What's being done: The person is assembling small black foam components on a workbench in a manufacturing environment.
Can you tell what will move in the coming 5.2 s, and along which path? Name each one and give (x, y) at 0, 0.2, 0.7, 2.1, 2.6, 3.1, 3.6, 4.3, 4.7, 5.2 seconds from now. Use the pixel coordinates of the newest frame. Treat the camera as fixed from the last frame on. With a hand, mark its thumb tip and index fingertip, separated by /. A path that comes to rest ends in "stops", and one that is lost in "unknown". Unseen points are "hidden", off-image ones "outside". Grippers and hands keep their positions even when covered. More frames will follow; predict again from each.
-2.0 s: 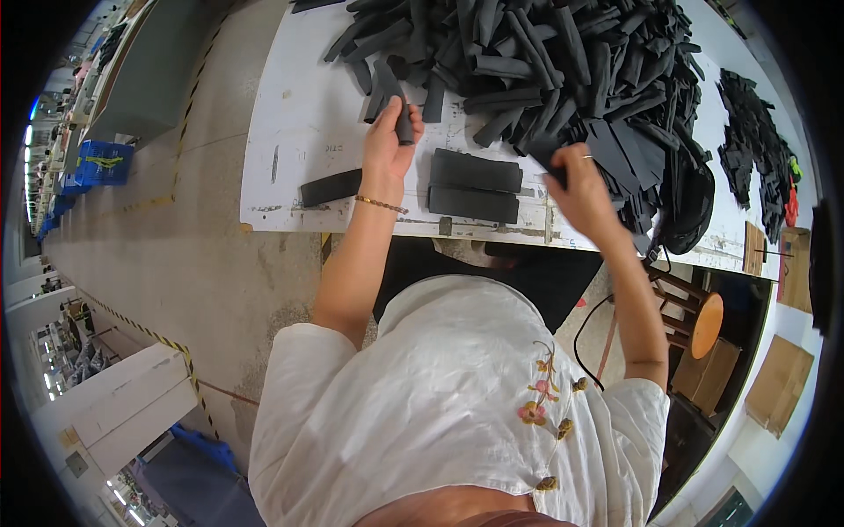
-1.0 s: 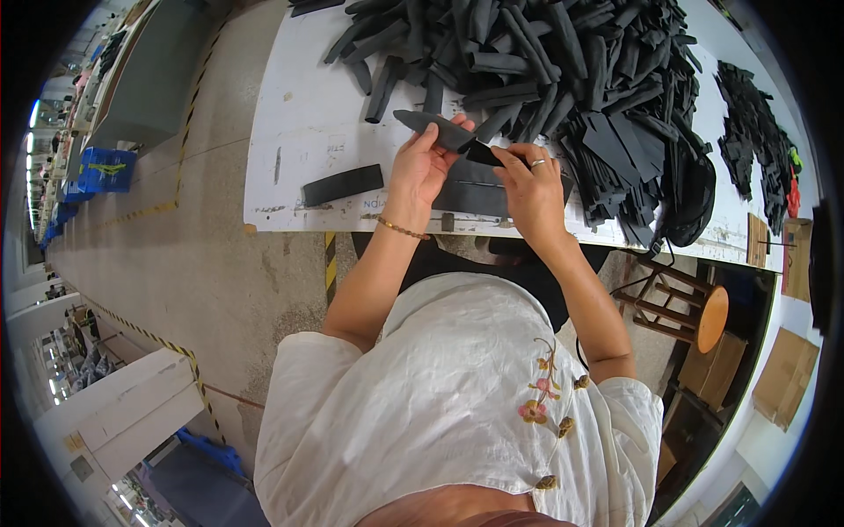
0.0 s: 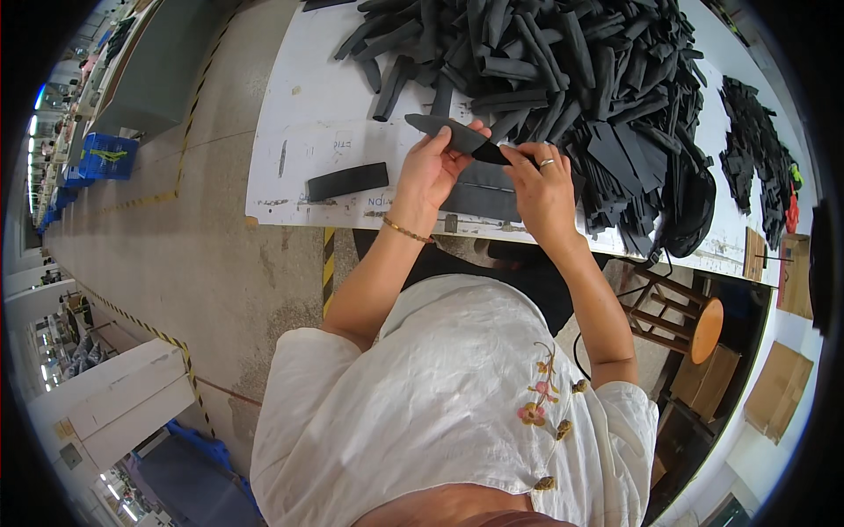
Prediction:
dark gray fabric sleeve: (446, 132) (445, 130) (436, 127) (409, 133) (425, 135) (424, 134) (428, 137) (425, 134) stops
flat black foam insert strip: (497, 155) (498, 153) (491, 152) (466, 169) hidden hidden hidden hidden hidden hidden
left hand: (443, 125)/(459, 121) (448, 127)/(458, 121) (438, 122)/(442, 112) (432, 122)/(455, 122) (425, 110)/(449, 105) (429, 117)/(456, 113) (429, 120)/(456, 115) (426, 114)/(451, 111) (417, 111)/(451, 102) (406, 109)/(434, 98)
right hand: (513, 170)/(508, 148) (514, 169)/(509, 146) (510, 169)/(505, 144) (475, 178)/(477, 162) (488, 171)/(491, 164) (486, 170)/(487, 162) (485, 168)/(485, 163) (484, 170)/(485, 163) (474, 150)/(476, 154) (483, 148)/(489, 135)

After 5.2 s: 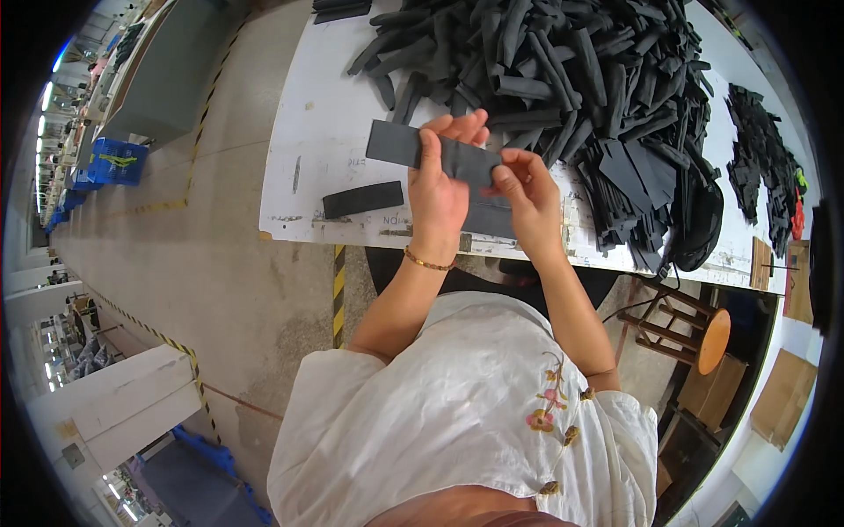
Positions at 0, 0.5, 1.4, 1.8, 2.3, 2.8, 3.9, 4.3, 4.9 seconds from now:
dark gray fabric sleeve: (435, 154) (443, 153) (476, 171) (492, 196) stops
dark gray fabric sleeve: (409, 99) (409, 99) (409, 99) (409, 99) (409, 99) (420, 115) (439, 142) stops
flat black foam insert strip: hidden hidden hidden hidden hidden (629, 165) (514, 186) (503, 169) (501, 159)
left hand: (421, 131)/(448, 119) (426, 130)/(455, 120) (430, 147)/(429, 145) (392, 114)/(391, 116) (400, 102)/(385, 104) (422, 114)/(414, 117) (451, 138)/(450, 128) (444, 131)/(451, 131) (451, 134)/(461, 132)
right hand: (496, 169)/(502, 155) (494, 171)/(495, 162) (531, 160)/(527, 164) (545, 193)/(551, 187) (619, 190)/(621, 180) (626, 188)/(634, 179) (517, 203)/(516, 175) (509, 186)/(507, 161) (517, 173)/(510, 151)

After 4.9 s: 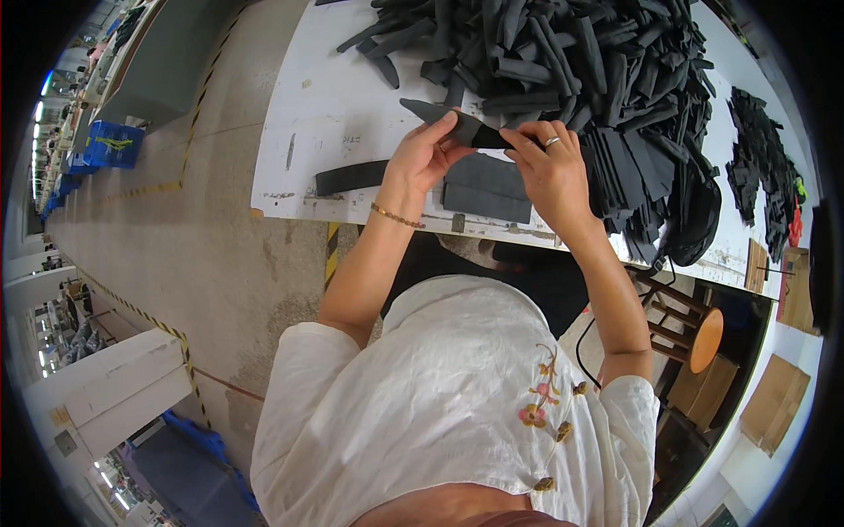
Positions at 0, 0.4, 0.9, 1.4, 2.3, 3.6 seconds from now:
dark gray fabric sleeve: (443, 120) (423, 110) (399, 124) (402, 122) (421, 137) (425, 139)
flat black foam insert strip: (498, 140) (490, 144) (478, 166) (479, 169) hidden hidden
left hand: (449, 115)/(460, 114) (471, 132)/(447, 102) (439, 120)/(464, 117) (437, 115)/(465, 118) (402, 103)/(428, 96) (417, 118)/(447, 112)
right hand: (515, 155)/(509, 132) (492, 164)/(495, 126) (488, 181)/(494, 160) (491, 193)/(493, 179) (489, 191)/(494, 185) (487, 180)/(492, 173)

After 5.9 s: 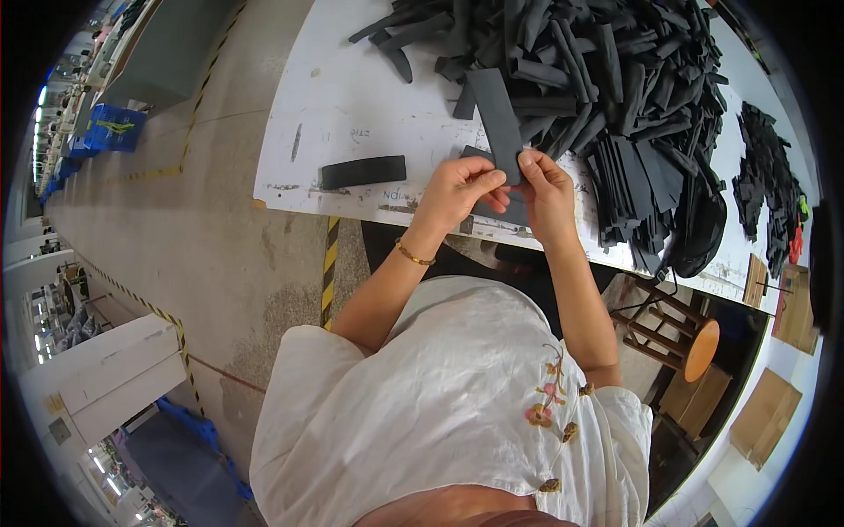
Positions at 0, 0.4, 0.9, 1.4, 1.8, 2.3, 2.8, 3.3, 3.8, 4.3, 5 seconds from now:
dark gray fabric sleeve: (497, 125) (482, 132) (467, 140) (468, 143) (475, 165) (493, 182) (498, 168) (506, 169) (523, 161) stops
left hand: (502, 172)/(503, 180) (491, 162)/(491, 169) (463, 131)/(472, 140) (480, 159)/(483, 170) (473, 160)/(476, 163) (472, 168)/(458, 161) (475, 162)/(462, 143) (490, 180)/(505, 152) (463, 102)/(458, 96) (386, 40)/(380, 44) (456, 58)/(444, 51)
right hand: (525, 154)/(515, 153) (519, 163)/(509, 161) (512, 164)/(504, 163) (512, 161)/(502, 161) (515, 168)/(511, 170) (531, 181)/(537, 178) (531, 170)/(537, 163) (523, 189)/(527, 160) (557, 175)/(561, 162) (632, 178)/(642, 175) (625, 180)/(630, 183)

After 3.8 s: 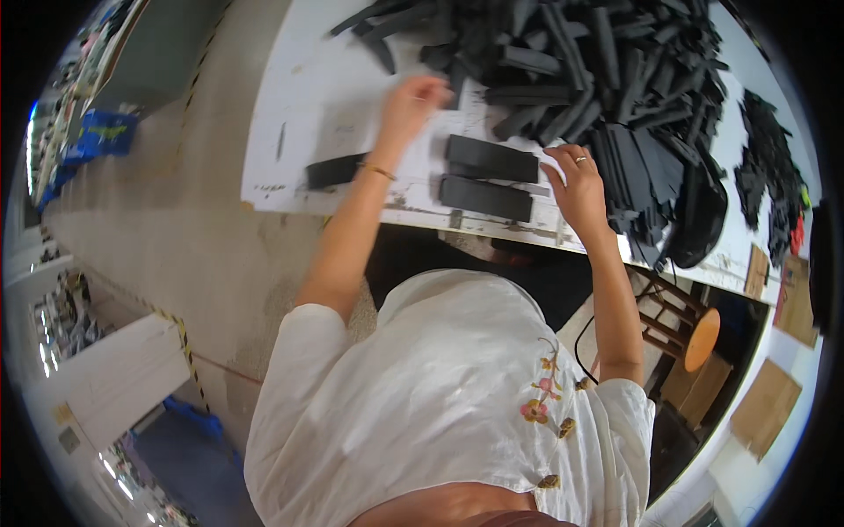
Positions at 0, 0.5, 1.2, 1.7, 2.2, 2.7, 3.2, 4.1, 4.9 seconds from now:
dark gray fabric sleeve: (455, 87) (455, 87) (455, 87) (439, 77) (475, 110) (509, 144) (506, 147) (429, 111) (460, 127)
flat black foam insert strip: hidden hidden hidden (633, 156) (588, 163) (535, 171) (547, 172) (544, 150) (524, 158)
left hand: (445, 93)/(440, 86) (362, 33)/(356, 37) (436, 46)/(423, 40) (440, 76)/(429, 79) (473, 129)/(481, 118) (544, 198)/(541, 150) (532, 196)/(534, 148) (423, 99)/(447, 90) (458, 125)/(471, 124)
right hand: (546, 165)/(551, 152) (627, 165)/(638, 161) (619, 167)/(625, 170) (631, 172)/(641, 175) (572, 185)/(590, 178) (548, 194)/(558, 174) (565, 173)/(561, 176) (531, 166)/(539, 139) (511, 161)/(516, 140)

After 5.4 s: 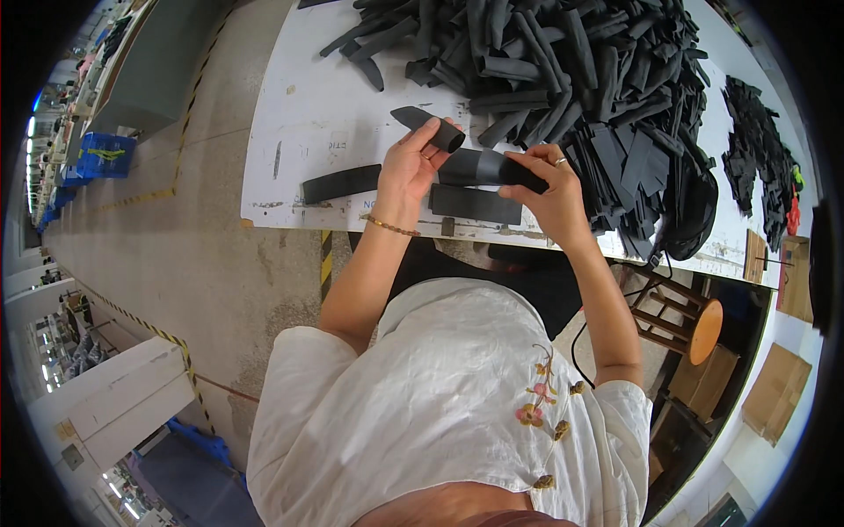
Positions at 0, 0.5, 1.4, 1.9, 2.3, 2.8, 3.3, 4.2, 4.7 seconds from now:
dark gray fabric sleeve: (430, 128) (438, 133) (416, 136) (442, 140) (443, 143) (433, 135) (428, 145) (337, 181) (351, 182)
flat black foam insert strip: (512, 171) (498, 155) (482, 174) hidden hidden hidden hidden hidden hidden
left hand: (432, 121)/(439, 121) (453, 131)/(451, 126) (446, 126)/(467, 124) (439, 117)/(463, 111) (445, 123)/(468, 118) (428, 111)/(456, 101) (411, 115)/(440, 98) (306, 166)/(302, 166) (321, 144)/(316, 145)
right hand: (504, 191)/(510, 156) (506, 167)/(506, 149) (499, 200)/(502, 187) (500, 180)/(505, 174) (500, 177)/(506, 170) (482, 156)/(488, 156) (473, 154)/(478, 155) (372, 160)/(380, 162) (475, 150)/(478, 143)

